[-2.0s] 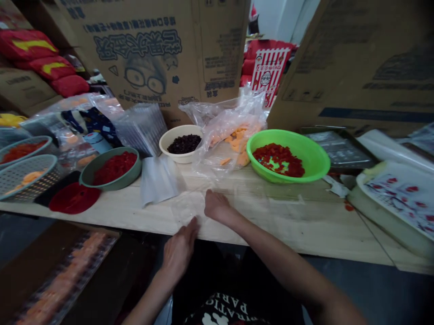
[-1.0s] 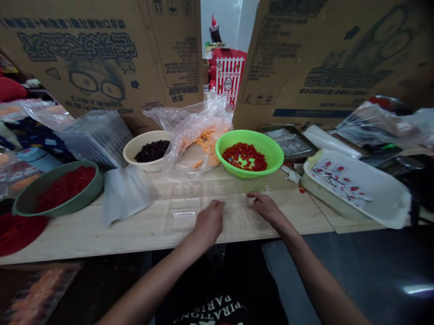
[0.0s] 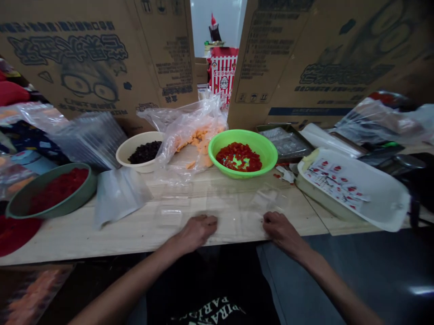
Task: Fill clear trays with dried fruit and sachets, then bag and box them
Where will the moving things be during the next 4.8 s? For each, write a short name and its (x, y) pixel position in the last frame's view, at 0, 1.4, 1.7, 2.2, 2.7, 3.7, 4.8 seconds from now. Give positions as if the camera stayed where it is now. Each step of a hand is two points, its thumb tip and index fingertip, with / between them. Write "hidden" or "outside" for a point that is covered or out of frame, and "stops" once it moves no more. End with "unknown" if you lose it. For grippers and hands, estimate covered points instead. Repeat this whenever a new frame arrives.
left hand: (206, 229)/(210, 234) (177, 196)/(179, 197) (179, 194)/(181, 192) (187, 198)/(193, 195) (182, 199)/(187, 194) (221, 188)/(225, 189) (208, 193)/(210, 194)
right hand: (271, 227)/(268, 233) (205, 204)/(200, 205) (201, 203)/(192, 199) (201, 199)/(195, 194) (196, 196)/(190, 197) (241, 192)/(231, 187) (229, 191)/(227, 190)

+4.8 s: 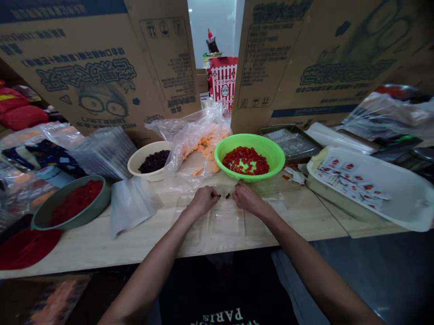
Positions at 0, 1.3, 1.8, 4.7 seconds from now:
left hand: (217, 199)/(219, 199) (237, 195)/(240, 193) (266, 199)/(269, 203) (175, 197)/(180, 195)
right hand: (238, 195)/(236, 194) (274, 213)/(270, 205) (278, 223)/(270, 209) unknown

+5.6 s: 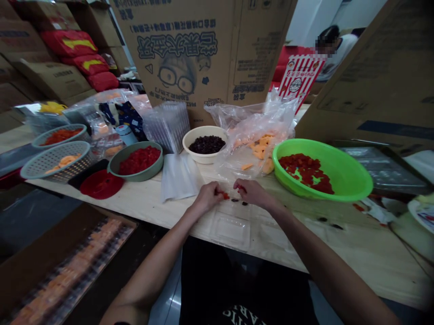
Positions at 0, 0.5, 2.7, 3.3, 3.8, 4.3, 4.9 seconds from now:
left hand: (220, 194)/(222, 193) (224, 193)/(227, 193) (237, 190)/(241, 191) (251, 190)/(251, 191) (262, 197)/(263, 201) (257, 194)/(259, 196) (258, 201)/(261, 203)
right hand: (242, 190)/(234, 189) (239, 197)/(228, 197) (273, 194)/(265, 189) (311, 180)/(312, 176) (306, 186)/(305, 183) unknown

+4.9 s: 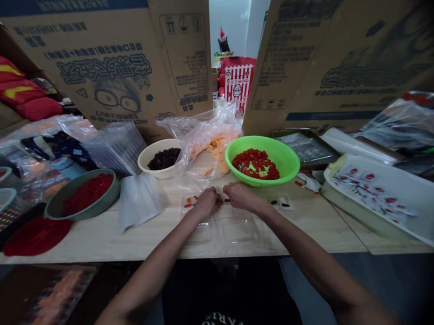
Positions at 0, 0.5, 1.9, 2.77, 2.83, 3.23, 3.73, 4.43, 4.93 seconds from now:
left hand: (220, 203)/(223, 203) (225, 194)/(225, 194) unknown
right hand: (230, 196)/(225, 194) (239, 194)/(232, 192) (243, 170)/(246, 171) (249, 197)/(239, 194) (255, 196)/(247, 196) (285, 196)/(277, 194) (283, 179)/(272, 174) (282, 164)/(282, 169) (299, 199)/(292, 198)

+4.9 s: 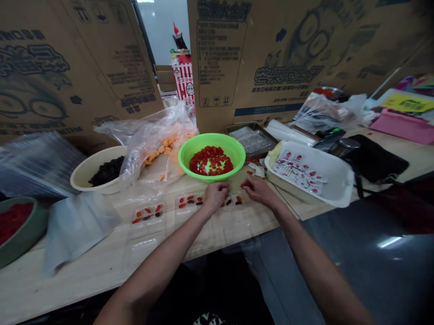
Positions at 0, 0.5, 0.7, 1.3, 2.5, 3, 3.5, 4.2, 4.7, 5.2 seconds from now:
left hand: (228, 189)/(230, 188) (226, 197)/(229, 199) (227, 196)/(228, 199) (227, 196)/(229, 196) (226, 202)/(231, 204) (213, 192)/(217, 192) (183, 259)/(179, 230) (190, 209)/(193, 204) (150, 213)/(159, 210) (151, 204)/(152, 207)
right hand: (246, 188)/(242, 188) (239, 198)/(239, 197) (241, 199)/(240, 198) (241, 195)/(237, 194) (257, 196)/(250, 193) (243, 178)/(234, 176) (233, 212)/(230, 198) (231, 194)/(221, 189) unknown

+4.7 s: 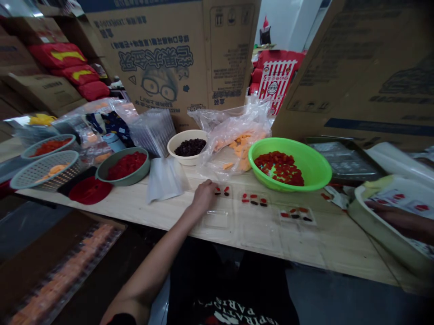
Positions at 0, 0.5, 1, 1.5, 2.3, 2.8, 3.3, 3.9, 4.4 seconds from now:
white and red sachet: hidden hidden hidden (252, 201) (263, 211) (265, 208) (266, 205) (257, 207) (257, 207)
white and red sachet: hidden hidden hidden hidden hidden hidden (320, 214) (312, 235) (303, 230)
left hand: (215, 192)/(221, 192) (216, 185)/(215, 188) (197, 198)/(202, 196) (209, 207)/(217, 203) (252, 238)/(255, 217) (266, 240)/(275, 220) (266, 210)/(270, 203) (294, 246)/(298, 236) (296, 258)/(297, 233)

